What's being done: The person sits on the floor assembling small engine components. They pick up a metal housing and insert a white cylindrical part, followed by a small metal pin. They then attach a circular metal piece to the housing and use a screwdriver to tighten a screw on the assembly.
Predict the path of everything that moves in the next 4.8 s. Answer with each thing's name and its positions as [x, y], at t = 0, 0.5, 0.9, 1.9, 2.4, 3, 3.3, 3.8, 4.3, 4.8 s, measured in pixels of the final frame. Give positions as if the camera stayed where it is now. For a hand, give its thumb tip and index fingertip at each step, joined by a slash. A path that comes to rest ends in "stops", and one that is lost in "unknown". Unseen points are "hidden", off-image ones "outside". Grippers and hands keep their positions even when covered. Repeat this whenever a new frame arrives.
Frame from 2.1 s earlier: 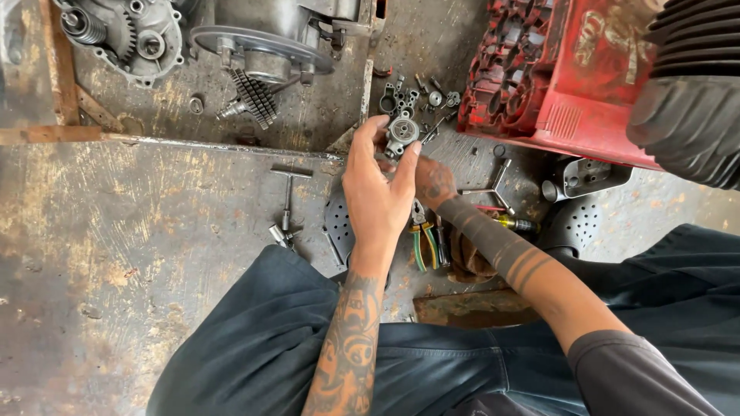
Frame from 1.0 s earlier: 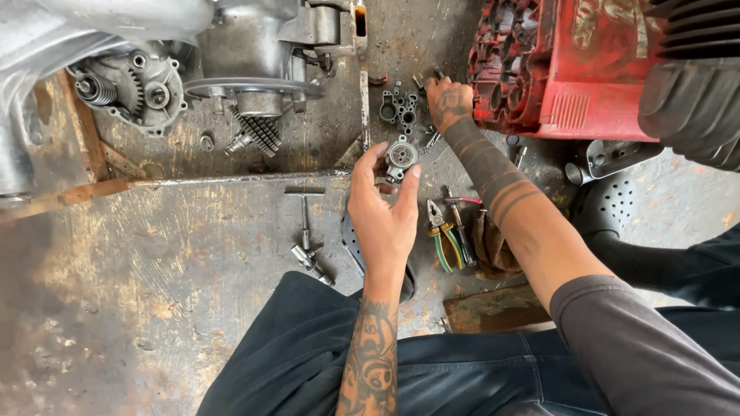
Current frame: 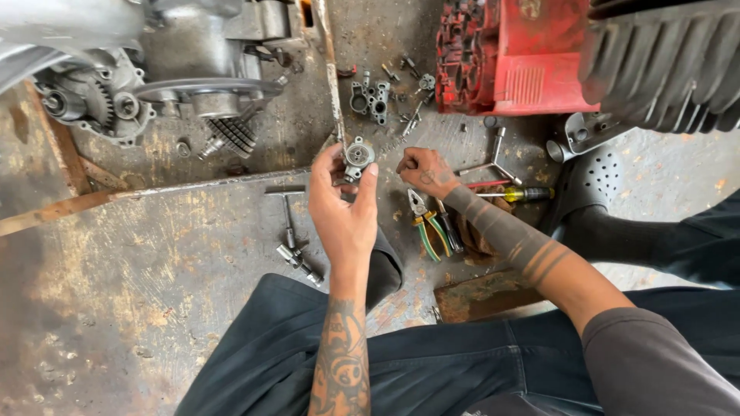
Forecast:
small cast metal housing: [357, 159] [370, 163] [377, 167] [388, 168] [539, 311] [655, 361] [655, 363] [655, 366] [649, 359] [649, 357]
black rubber O-ring: [490, 121] [490, 121] [485, 140] [453, 250] [676, 373] [655, 343] [647, 339] [643, 336] [637, 328] [627, 317]
left hand: [376, 167]/[340, 146] [386, 171]/[354, 148] [392, 177]/[362, 151] [422, 185]/[366, 141] [555, 328]/[541, 290] [654, 375]/[681, 339] [655, 373]/[687, 344] [661, 374]/[685, 346] [655, 368]/[682, 338] [653, 364]/[682, 340]
right hand: [406, 176]/[415, 173] [462, 145]/[463, 140] [477, 135]/[489, 125] [466, 248]/[463, 241] [688, 379]/[677, 384] [685, 346]/[681, 333] [679, 340]/[672, 325] [673, 336]/[669, 323] [666, 327]/[662, 314] [658, 318]/[650, 304]

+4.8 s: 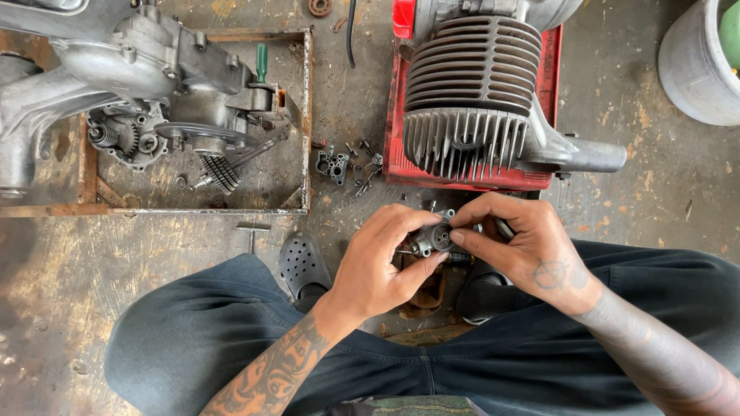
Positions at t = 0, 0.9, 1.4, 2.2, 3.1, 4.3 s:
round metal cap: [504, 229] [507, 199] [481, 211] [472, 213] [458, 226] [447, 233]
black rubber O-ring: [442, 237] [436, 226] [434, 225] [435, 223] [437, 224] hidden
left hand: [443, 252]/[441, 219] [436, 253]/[429, 210] [436, 251]/[428, 208] [435, 250]/[428, 207] [437, 252]/[431, 206] [440, 261]/[435, 213]
right hand: [460, 239]/[454, 228] [512, 218]/[483, 196] [486, 240]/[466, 200] [483, 240]/[470, 201] [467, 254]/[462, 206] [459, 260]/[448, 225]

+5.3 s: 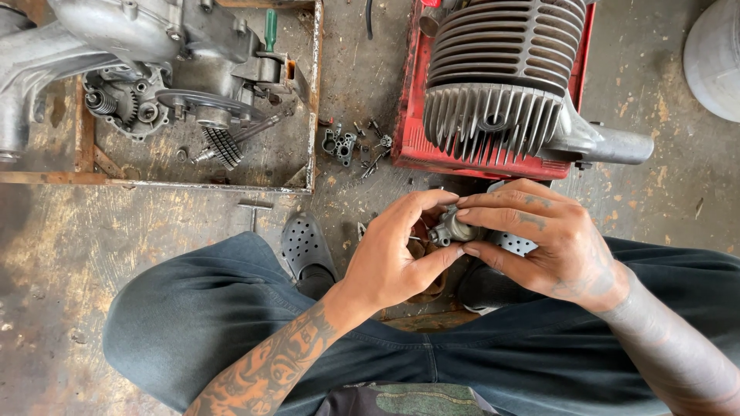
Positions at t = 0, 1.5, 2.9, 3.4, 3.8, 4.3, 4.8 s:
small cast metal housing: [449, 228] [431, 217] [321, 171] [320, 174] [325, 174] stops
round metal cap: [461, 225] [440, 214] [325, 166] [324, 169] [329, 169] stops
left hand: [455, 254]/[452, 198] [436, 236]/[432, 210] [328, 175]/[320, 159] [330, 176]/[319, 160] [335, 176]/[324, 162] stops
right hand: [470, 254]/[461, 218] [484, 229]/[479, 193] [429, 211]/[429, 194] [423, 193]/[425, 183] [416, 195]/[420, 194] [390, 197]/[393, 191] [374, 185]/[372, 178]

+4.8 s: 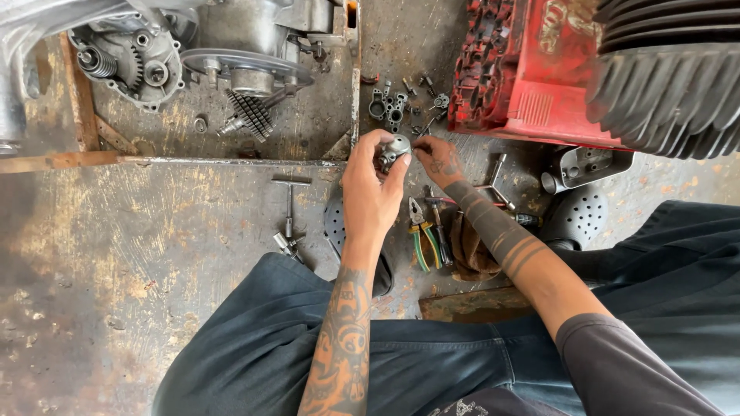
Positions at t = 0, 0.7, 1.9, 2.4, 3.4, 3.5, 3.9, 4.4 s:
small cast metal housing: [392, 154] [397, 152] [380, 147] [378, 150] [374, 164] [374, 164] [385, 167] [386, 170]
round metal cap: [398, 147] [403, 146] [384, 139] [381, 142] [377, 159] [378, 158] [389, 162] [391, 165]
left hand: [407, 155]/[391, 138] [412, 155]/[396, 138] [394, 151]/[376, 134] [397, 153]/[370, 137] [388, 168]/[368, 155] [388, 167]/[370, 155] [398, 170]/[382, 158] [398, 173]/[382, 161]

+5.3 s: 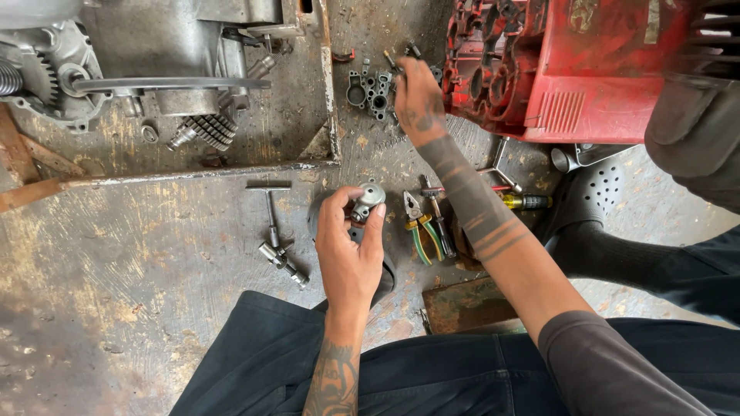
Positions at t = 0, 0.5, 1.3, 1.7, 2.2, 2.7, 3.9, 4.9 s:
small cast metal housing: [368, 201] [362, 199] [366, 204] [368, 208] [436, 270] hidden hidden hidden
round metal cap: [372, 194] [367, 191] [371, 196] [374, 199] [447, 260] hidden hidden hidden
small metal screw: hidden hidden [386, 85] [389, 126] [479, 273] hidden hidden hidden
left hand: [382, 210]/[365, 193] [379, 208]/[361, 191] [384, 207]/[364, 192] [387, 210]/[363, 191] [465, 285]/[428, 245] unknown
right hand: [400, 76]/[397, 64] [414, 58]/[413, 48] [381, 88]/[385, 72] [385, 138]/[390, 115] [468, 278]/[480, 269] unknown

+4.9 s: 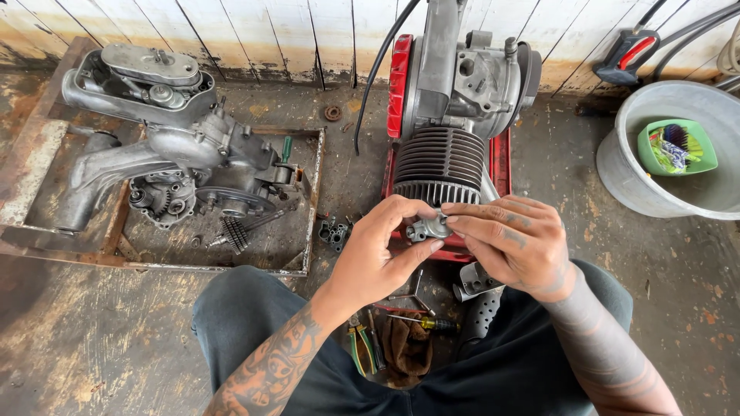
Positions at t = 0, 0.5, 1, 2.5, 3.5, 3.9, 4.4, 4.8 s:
small cast metal housing: [427, 229] [428, 232] [428, 232] [434, 240] [436, 244] [433, 246] [429, 245] [421, 242]
round metal cap: [435, 226] [436, 229] [435, 229] [440, 238] [440, 242] [438, 244] [433, 243] [425, 240]
small metal screw: [443, 217] [444, 217] [445, 225] hidden [452, 241] [447, 239] [442, 238] [437, 236]
left hand: [439, 241]/[436, 211] [437, 244]/[439, 217] [436, 244]/[440, 218] [436, 252]/[445, 224] [435, 257]/[445, 227] [436, 258]/[443, 227] [431, 256]/[440, 226] [425, 253]/[433, 222]
right hand: [463, 222]/[450, 224] [463, 221]/[454, 222] [456, 222]/[454, 218] [455, 228]/[469, 235] [457, 245]/[460, 235] [453, 234]/[470, 243] [446, 235]/[457, 238] [441, 239]/[444, 233]

